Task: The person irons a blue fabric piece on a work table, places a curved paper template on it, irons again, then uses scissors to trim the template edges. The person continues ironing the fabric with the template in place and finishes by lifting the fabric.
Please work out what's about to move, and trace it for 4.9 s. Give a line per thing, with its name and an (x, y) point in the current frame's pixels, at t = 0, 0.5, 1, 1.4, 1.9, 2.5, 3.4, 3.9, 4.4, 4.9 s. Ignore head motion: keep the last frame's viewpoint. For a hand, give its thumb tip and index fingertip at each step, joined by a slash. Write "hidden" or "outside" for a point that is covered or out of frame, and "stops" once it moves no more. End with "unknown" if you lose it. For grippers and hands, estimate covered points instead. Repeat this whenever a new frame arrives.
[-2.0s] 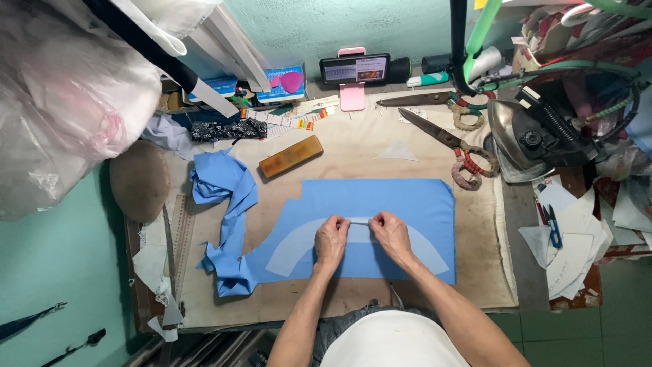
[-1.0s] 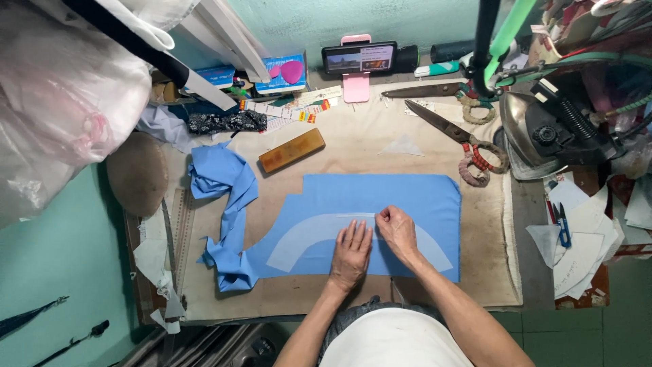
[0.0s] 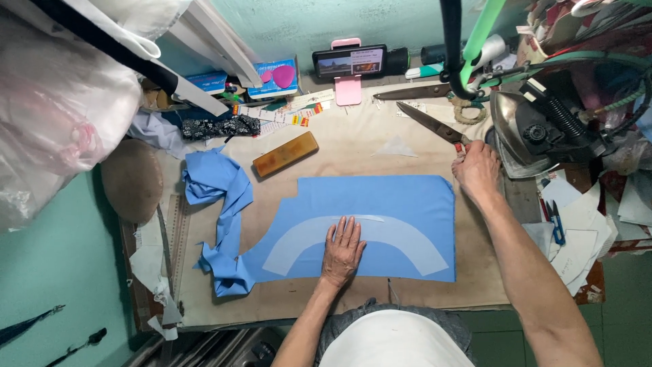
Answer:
large tailor scissors with cloth-wrapped red and pink handles: (455, 139) (461, 171) (386, 285) (374, 277) (387, 277) (362, 280) (455, 204) (444, 126) stops
left hand: (365, 241)/(360, 223) (361, 238)/(360, 224) (357, 238)/(355, 222) (354, 238)/(354, 223) (354, 237)/(353, 222) (346, 238)/(353, 222) (385, 230)/(381, 234) (313, 287)/(311, 283) (271, 322)/(270, 322) (192, 323)/(188, 321)
right hand: (454, 165)/(470, 151) (456, 205)/(457, 205) (387, 307)/(385, 312) (379, 290)/(374, 295) (388, 296)/(389, 294) (354, 297)/(360, 309) (459, 233)/(452, 232) (459, 149)/(464, 145) (404, 208)/(404, 193) (355, 254)/(353, 231)

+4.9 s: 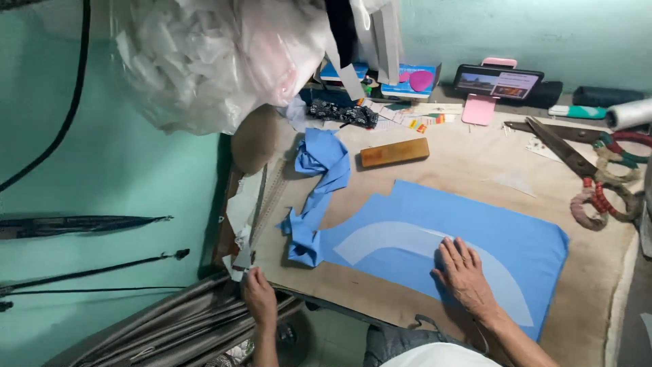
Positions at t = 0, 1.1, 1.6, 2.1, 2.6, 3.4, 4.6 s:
left hand: (263, 273)/(260, 270) (438, 261)/(438, 242) (437, 261)/(437, 240) stops
right hand: (435, 270)/(442, 246) (431, 272)/(443, 244) (431, 272)/(442, 244) (430, 271)/(442, 245) (430, 272)/(442, 245) (430, 272)/(443, 246) outside

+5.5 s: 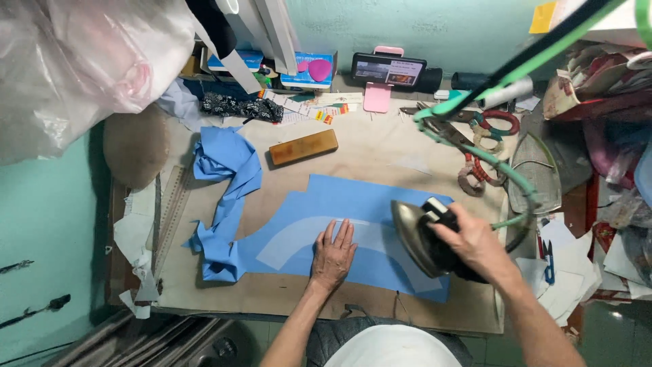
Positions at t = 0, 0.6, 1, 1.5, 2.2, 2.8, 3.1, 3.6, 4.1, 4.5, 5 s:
steam iron with black handle: (433, 238) (397, 238) (395, 238) (394, 237) (385, 234) (384, 230) (388, 232) (386, 230) (376, 227) (329, 215) (400, 239)
left hand: (356, 244)/(353, 225) (357, 244)/(353, 224) (353, 245)/(350, 227) (354, 246)/(348, 224) (354, 246)/(345, 224) (349, 241)/(340, 222) (346, 235)/(340, 223) (345, 233)/(339, 220) (343, 235)/(335, 223) (319, 251)/(306, 240) (294, 270)/(280, 260)
right hand: (435, 227)/(446, 214) (390, 248)/(395, 237) (384, 250)/(390, 237) (382, 250)/(389, 237) (372, 245)/(381, 234) (375, 244)/(380, 231) (382, 241)/(382, 231) (375, 241)/(379, 227) (366, 239)/(371, 225) (317, 227)/(319, 213) (393, 247)/(399, 229)

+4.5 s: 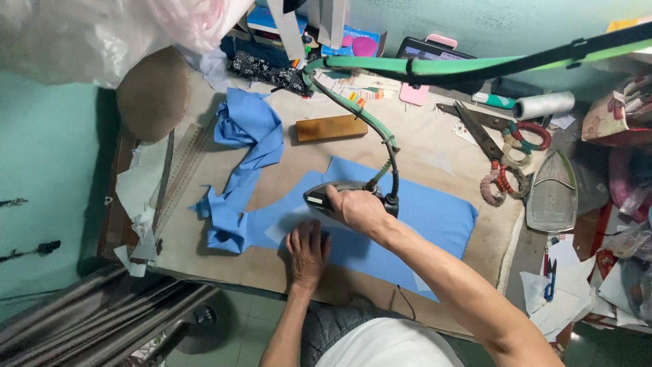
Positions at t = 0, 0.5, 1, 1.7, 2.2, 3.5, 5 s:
steam iron with black handle: (346, 202) (414, 237) (358, 216) (396, 233) (306, 224) (297, 236) (409, 249)
left hand: (329, 237)/(317, 224) (301, 253)/(289, 240) (298, 253)/(288, 242) (283, 253)/(280, 244) (253, 259)/(246, 244) (215, 264)/(206, 253) (225, 256)/(215, 248)
right hand: (332, 212)/(336, 198) (405, 244)/(413, 227) (342, 224)/(353, 209) (386, 237)/(395, 223) (288, 239)/(293, 221) (290, 236)/(293, 223) (402, 250)/(408, 236)

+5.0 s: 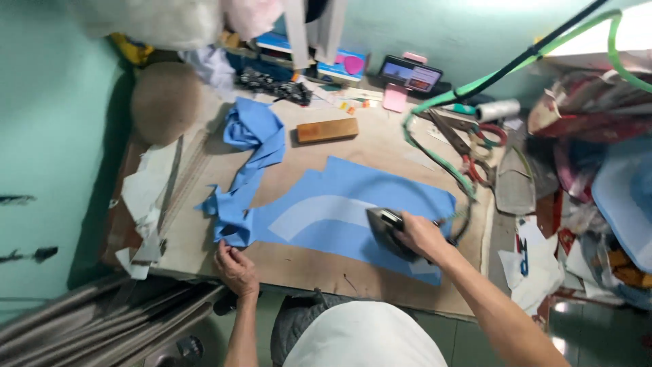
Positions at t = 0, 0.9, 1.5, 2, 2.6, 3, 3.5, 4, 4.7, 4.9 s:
steam iron with black handle: (401, 233) (403, 241) (375, 226) (426, 273) (425, 253) (410, 235) (422, 259) (362, 215) (427, 262) (426, 254)
left hand: (231, 249)/(223, 240) (236, 250)/(224, 240) (240, 247)/(228, 237) (214, 274)/(216, 282) (214, 276)/(203, 278) (215, 275)/(215, 280) (212, 275)/(217, 288) (215, 272)/(221, 286) (217, 275)/(210, 275) (214, 274)/(218, 285)
right hand: (396, 234)/(399, 222) (396, 233)/(408, 230) (364, 224)/(374, 217) (424, 272)/(431, 263) (423, 249)/(431, 247) (402, 234)/(414, 228) (416, 261)/(426, 254) (348, 219)/(357, 210) (425, 261)/(434, 257) (424, 253)/(432, 253)

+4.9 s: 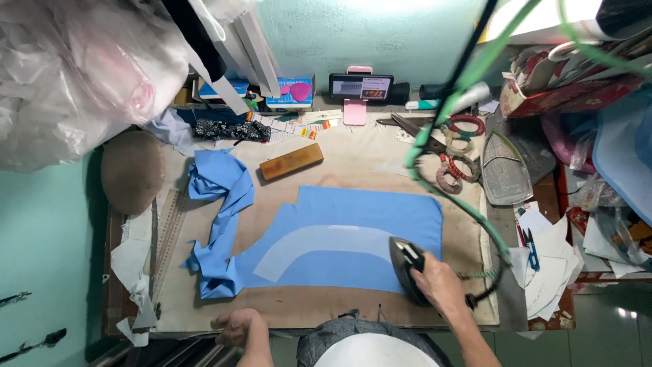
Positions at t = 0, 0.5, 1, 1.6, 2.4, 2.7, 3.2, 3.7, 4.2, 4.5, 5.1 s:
steam iron with black handle: (418, 270) (347, 230) (328, 236) (304, 235) (278, 264) (280, 275) (282, 259) (354, 239) (281, 256) (276, 274) (400, 252)
right hand: (414, 270)/(424, 267) (340, 239)/(348, 228) (324, 240)/(328, 233) (292, 243)/(299, 232) (270, 275)/(275, 270) (274, 272)/(275, 277) (273, 256)/(274, 257) (351, 239)/(359, 232) (271, 260)/(274, 258) (267, 277)/(269, 279) (393, 255)/(402, 247)

